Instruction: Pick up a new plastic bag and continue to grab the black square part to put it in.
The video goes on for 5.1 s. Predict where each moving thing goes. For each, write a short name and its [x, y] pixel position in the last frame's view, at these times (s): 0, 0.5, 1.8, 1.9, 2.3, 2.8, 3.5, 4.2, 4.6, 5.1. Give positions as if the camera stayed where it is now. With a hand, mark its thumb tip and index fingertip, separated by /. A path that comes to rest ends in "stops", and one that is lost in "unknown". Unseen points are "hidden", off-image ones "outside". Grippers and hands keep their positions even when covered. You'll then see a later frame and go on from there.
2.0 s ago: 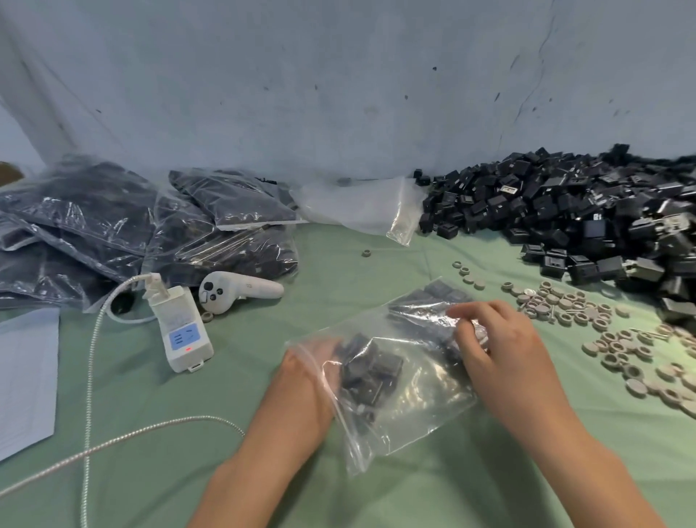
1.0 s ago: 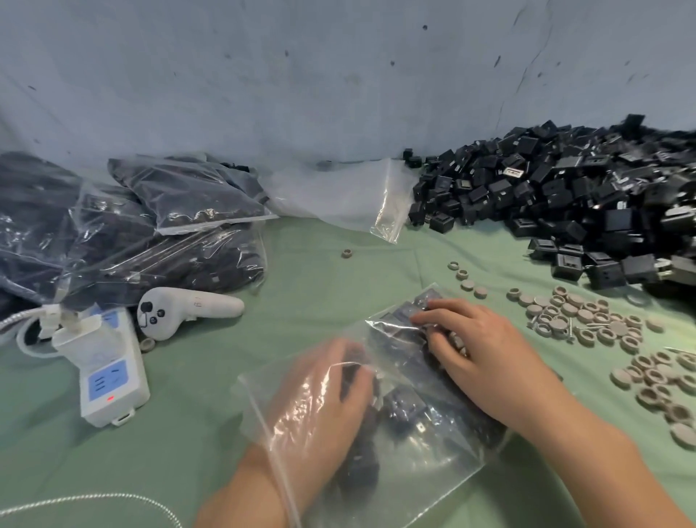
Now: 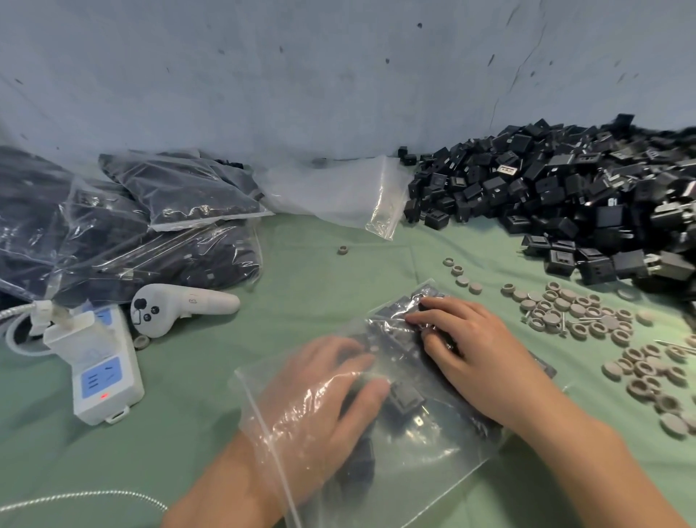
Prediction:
clear zip bag with black parts: [389, 414] [388, 411] [386, 409] [388, 408] [386, 408] [386, 408] [385, 410] [382, 408] stops
black square part: [402, 400] [403, 408] [394, 416] [390, 413] hidden hidden hidden hidden hidden hidden
black square part: hidden hidden hidden hidden hidden hidden hidden [364, 391] [376, 403] [393, 405]
left hand: [387, 382]/[388, 369] [392, 401]/[382, 383] [376, 409]/[401, 409] [379, 412]/[402, 413] [364, 398]/[390, 378] [359, 377]/[382, 356] [380, 384]/[385, 385] [380, 402]/[378, 378] [384, 423]/[392, 390] [406, 421]/[394, 396]
right hand: [423, 329]/[400, 314] [423, 329]/[401, 315] [424, 332]/[400, 315] [425, 331]/[401, 315] [423, 329]/[400, 313] [423, 327]/[401, 311] [424, 327]/[400, 312] [424, 327]/[402, 312] [451, 305]/[425, 298] [498, 313]/[479, 299]

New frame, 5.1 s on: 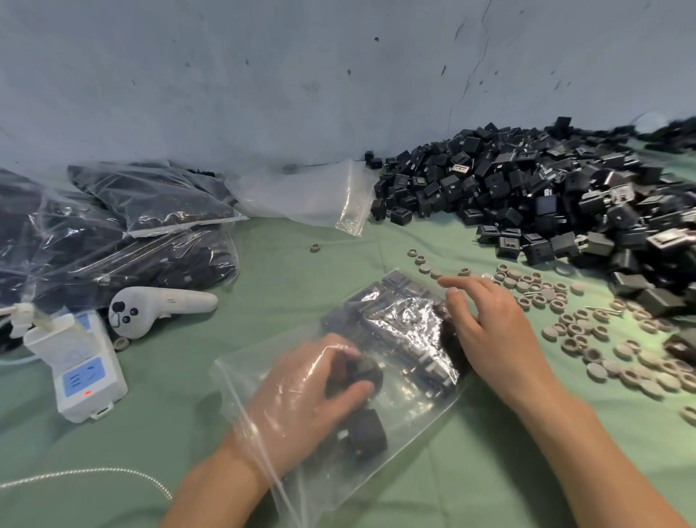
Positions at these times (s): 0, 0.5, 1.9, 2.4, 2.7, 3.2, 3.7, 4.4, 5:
clear zip bag with black parts: [350, 381] [355, 381] [350, 384] [350, 385] [345, 385] [348, 386] [351, 384] [346, 385] [382, 333]
black square part: [365, 432] [365, 432] [357, 400] [381, 397] [386, 374] hidden hidden hidden hidden
black square part: hidden hidden hidden hidden hidden [351, 413] [395, 422] [404, 394] hidden
left hand: [375, 388]/[364, 369] [371, 396]/[361, 366] [361, 414]/[335, 409] [382, 424]/[371, 388] [403, 396]/[367, 392] [358, 432]/[366, 404] [387, 448]/[388, 408] [408, 412]/[371, 404] [436, 343]/[410, 336]
right hand: [452, 291]/[437, 281] [468, 297]/[450, 291] [459, 305]/[434, 296] [465, 313]/[435, 298] [460, 314]/[431, 298] [469, 320]/[443, 303] [467, 316]/[442, 296] [434, 327]/[422, 309] [464, 288]/[456, 267]

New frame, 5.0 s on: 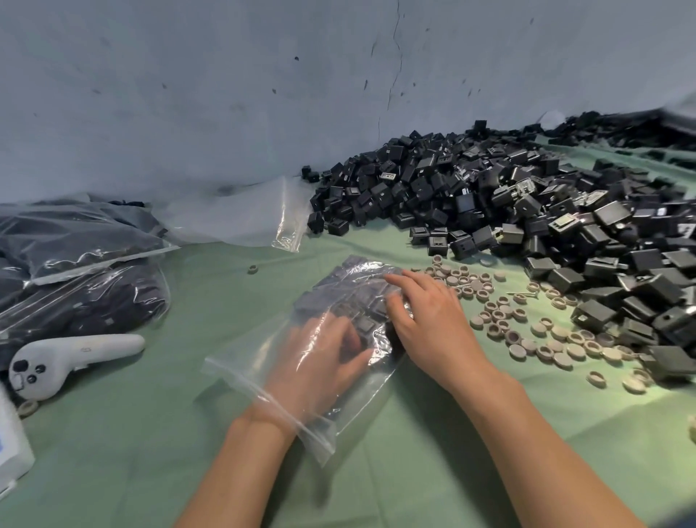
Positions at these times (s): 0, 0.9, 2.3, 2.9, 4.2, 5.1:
clear zip bag with black parts: [321, 346] [362, 330] [362, 330] [362, 330] [318, 348] [326, 346]
handful of black square parts: hidden hidden [433, 215] [330, 305] [390, 278] [408, 267]
black square part: hidden hidden hidden hidden [263, 380] [288, 357]
black square part: hidden hidden hidden hidden [412, 262] [429, 251]
left hand: [372, 349]/[349, 345] [439, 225]/[439, 216] [438, 184]/[448, 196] [346, 259]/[327, 230] [271, 383]/[271, 361] [311, 373]/[308, 355]
right hand: [391, 291]/[384, 271] [491, 248]/[479, 239] [499, 247]/[485, 235] [368, 270]/[345, 255] [405, 253]/[380, 248] [419, 244]/[397, 237]

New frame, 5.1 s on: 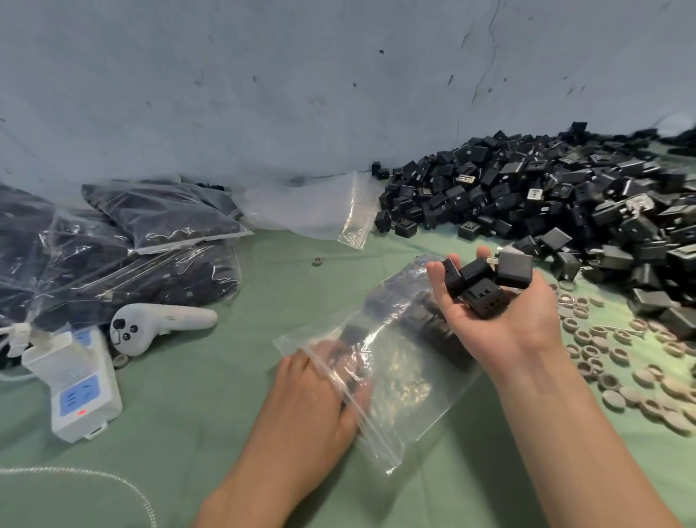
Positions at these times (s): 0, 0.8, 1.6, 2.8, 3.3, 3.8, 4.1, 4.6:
clear zip bag with black parts: [386, 354] [388, 350] [413, 363] [382, 351] [390, 351] [413, 354] [413, 354] [384, 358]
handful of black square parts: [486, 283] [478, 294] [432, 317] [480, 296] [483, 307] [413, 341] [409, 345] [472, 321]
black square part: [475, 272] [473, 284] [334, 323] [369, 330] hidden hidden hidden hidden
black square part: [514, 269] [513, 284] [451, 299] [505, 285] [499, 290] [405, 323] [342, 319] [338, 395]
left hand: [371, 381]/[366, 360] [310, 366]/[342, 364] [349, 319]/[328, 308] [384, 363]/[397, 330] [328, 378]/[355, 375] [417, 357]/[406, 305] [360, 342]/[344, 319] [313, 398]/[314, 408]
right hand: [503, 259]/[478, 249] [498, 267]/[469, 252] [433, 283]/[401, 273] [497, 269]/[466, 258] [478, 280]/[465, 277] [399, 287]/[376, 318] [400, 278]/[379, 313] [471, 272]/[449, 283]

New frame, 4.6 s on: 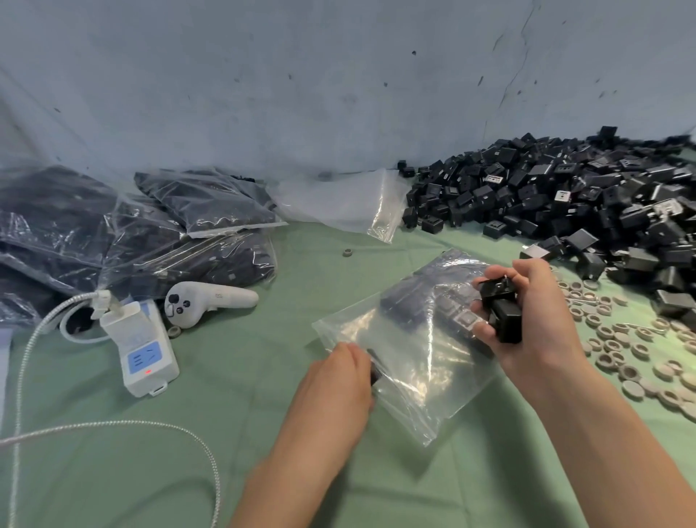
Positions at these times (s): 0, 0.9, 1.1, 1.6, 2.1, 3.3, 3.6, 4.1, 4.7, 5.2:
clear zip bag with black parts: [419, 337] [417, 331] [419, 332] [426, 331] [441, 338] [427, 334] [420, 332] [429, 333] [435, 327] [439, 330]
handful of black square parts: [501, 308] [494, 314] [499, 314] [512, 314] [447, 309] [547, 364] [550, 335] [571, 321] [572, 329] [570, 317]
black square part: [373, 370] [392, 363] [406, 359] [423, 340] hidden hidden hidden hidden hidden hidden
black square part: hidden hidden hidden hidden hidden [414, 372] [442, 353] [425, 350] [452, 340] [462, 340]
left hand: [350, 372]/[352, 380] [406, 367]/[395, 365] [418, 387]/[426, 359] [432, 353]/[432, 319] [331, 308]/[348, 304] [425, 382]/[408, 354] [449, 371]/[431, 337] [451, 355]/[424, 347] [472, 354]/[459, 325] [458, 324]/[429, 355]
right hand: [503, 264]/[482, 273] [486, 281]/[475, 283] [493, 281]/[479, 280] [499, 283]/[499, 287] [448, 271]/[441, 293] [536, 316]/[515, 311] [544, 299]/[533, 289] [581, 300]/[572, 289] [588, 310]/[586, 297] [583, 302]/[582, 287]

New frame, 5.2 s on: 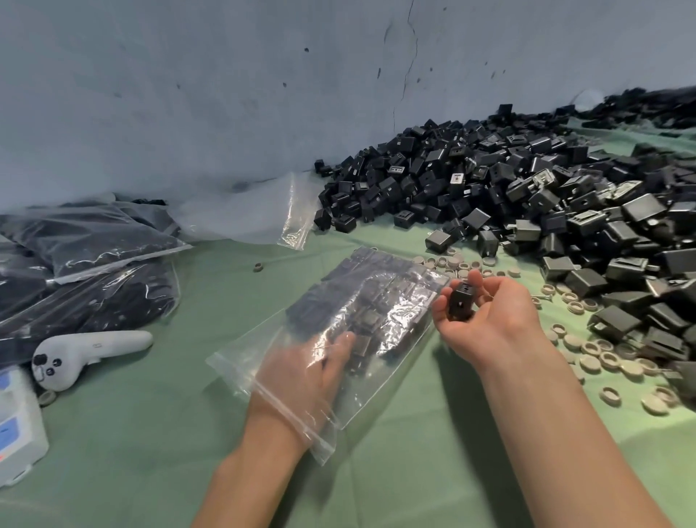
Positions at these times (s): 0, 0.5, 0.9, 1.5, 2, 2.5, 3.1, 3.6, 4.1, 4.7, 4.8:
clear zip bag with black parts: [335, 340] [334, 345] [334, 345] [334, 345] [334, 345] [334, 345] [334, 345] [321, 346] [325, 342] stops
handful of black square parts: [461, 302] [466, 302] [476, 288] [509, 279] [497, 288] [482, 298] [454, 301] [439, 306] [453, 303] [437, 299] [438, 299]
black square part: hidden hidden hidden hidden [528, 228] [221, 372] [213, 400] [312, 410] [345, 394] [357, 391] [357, 392]
left hand: [346, 333]/[330, 368] [362, 361]/[334, 378] [293, 316]/[281, 345] [461, 237]/[452, 217] [556, 233]/[538, 208] [221, 359]/[219, 355] [223, 418]/[223, 391] [299, 440]/[312, 403] [349, 414]/[356, 371] [353, 416]/[353, 367] [347, 407]/[353, 365]
right hand: [471, 284]/[466, 271] [474, 284]/[469, 276] [476, 265]/[473, 270] [513, 265]/[499, 258] [513, 243]/[497, 237] [473, 261]/[472, 258] [441, 271]/[440, 265] [426, 276]/[423, 272] [438, 275]/[434, 271] [426, 267]/[417, 258] [425, 267]/[417, 258]

